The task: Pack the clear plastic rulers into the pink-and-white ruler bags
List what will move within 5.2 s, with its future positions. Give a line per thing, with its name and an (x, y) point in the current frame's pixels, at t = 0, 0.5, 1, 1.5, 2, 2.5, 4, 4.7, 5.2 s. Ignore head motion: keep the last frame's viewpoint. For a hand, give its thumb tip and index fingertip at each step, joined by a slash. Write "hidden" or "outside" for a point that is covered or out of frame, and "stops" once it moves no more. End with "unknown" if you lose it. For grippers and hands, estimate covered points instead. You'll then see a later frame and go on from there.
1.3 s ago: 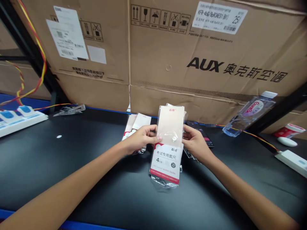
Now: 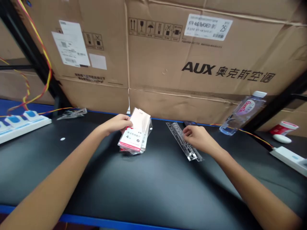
bunch of clear plastic rulers: (184, 141) (183, 140) (184, 143) (182, 151) (182, 150) (184, 150) (180, 151) (183, 157) (185, 161)
clear plastic ruler: hidden hidden hidden (172, 145) (172, 158) (182, 169) (179, 160) hidden hidden
left hand: (134, 127)/(129, 127) (133, 130)/(128, 132) (146, 123)/(146, 125) (175, 168)/(180, 158) (184, 209)/(175, 179) (195, 194)/(193, 204) (186, 193)/(179, 183) (185, 190)/(180, 178) (190, 198)/(178, 183)
right hand: (186, 136)/(184, 135) (178, 138)/(178, 135) (178, 143)/(178, 134) (177, 145)/(178, 141) (178, 142)/(180, 140) (177, 143)/(180, 142) (170, 138)/(172, 127) (172, 137)/(173, 135) (172, 139)/(178, 140)

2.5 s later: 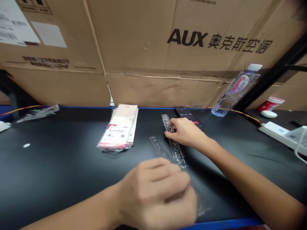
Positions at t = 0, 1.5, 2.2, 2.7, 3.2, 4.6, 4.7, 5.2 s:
bunch of clear plastic rulers: (174, 141) (168, 143) (172, 149) (174, 153) (174, 155) (173, 145) (172, 141) (176, 135)
clear plastic ruler: (172, 164) (170, 151) hidden hidden hidden hidden hidden hidden
left hand: (188, 194)/(186, 206) (178, 187)/(170, 177) (178, 184)/(171, 171) (183, 193)/(170, 178) (183, 194)/(171, 180) (166, 176)/(171, 167) (163, 170)/(173, 149) (177, 160)/(175, 159)
right hand: (168, 132)/(171, 130) (160, 128)/(161, 116) (162, 126)/(163, 124) (163, 129)/(169, 128) (164, 130)/(167, 129) (171, 119)/(171, 118) (176, 113)/(177, 112) (180, 109)/(182, 106)

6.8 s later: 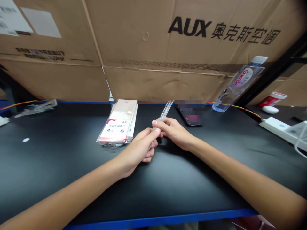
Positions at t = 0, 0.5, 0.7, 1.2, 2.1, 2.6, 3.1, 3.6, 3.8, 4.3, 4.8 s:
bunch of clear plastic rulers: (158, 125) (159, 123) (160, 122) (157, 127) (156, 134) (152, 145) (147, 159) (149, 158) (149, 163) (147, 157) (157, 131)
right hand: (154, 120)/(156, 129) (154, 120)/(156, 130) (154, 120)/(155, 130) (163, 111)/(162, 109) (164, 111)/(164, 105) (159, 116)/(158, 108) (159, 115)/(155, 118) (153, 122)/(150, 115) (153, 124)/(149, 118) (156, 119)/(154, 115) (166, 107)/(165, 102)

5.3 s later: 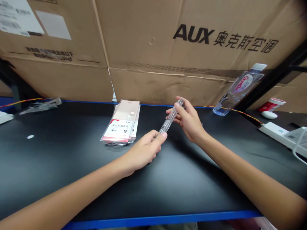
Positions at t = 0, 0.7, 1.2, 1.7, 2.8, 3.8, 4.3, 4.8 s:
bunch of clear plastic rulers: (166, 126) (165, 128) (163, 128) (162, 129) (163, 129) (163, 130) (163, 131) (160, 130)
left hand: (167, 132)/(161, 144) (165, 132)/(160, 146) (163, 130)/(160, 145) (161, 128)/(160, 144) (169, 144)/(161, 149) (170, 149)/(162, 151) (169, 135)/(163, 145) (159, 132)/(159, 142)
right hand: (175, 103)/(175, 98) (169, 110)/(170, 105) (169, 111)/(170, 106) (168, 111)/(169, 106) (168, 111)/(169, 106) (167, 113)/(167, 106) (168, 112)/(169, 108) (168, 111)/(169, 110)

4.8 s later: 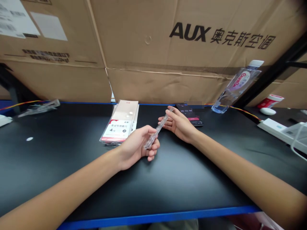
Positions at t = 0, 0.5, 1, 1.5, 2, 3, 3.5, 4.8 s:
bunch of clear plastic rulers: (159, 129) (158, 126) (158, 129) (159, 129) (159, 130) (159, 131) (159, 132) (160, 136)
left hand: (157, 131)/(157, 140) (157, 139)/(152, 139) (153, 143)/(149, 143) (152, 143)/(151, 142) (153, 144)/(150, 144) (153, 144)/(151, 146) (153, 145)/(151, 147) (161, 154)/(153, 149)
right hand: (166, 110)/(167, 108) (166, 113)/(168, 108) (166, 112)/(165, 109) (164, 116)/(166, 109) (163, 117)/(164, 112) (167, 118)/(164, 113) (168, 118)/(164, 114) (165, 119)/(161, 116)

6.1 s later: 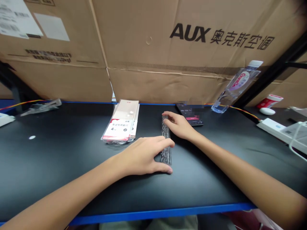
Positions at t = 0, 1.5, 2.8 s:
bunch of clear plastic rulers: (166, 139) (164, 140) (162, 131)
left hand: (174, 173)/(172, 150) (174, 173)/(172, 155) (169, 154)/(171, 148)

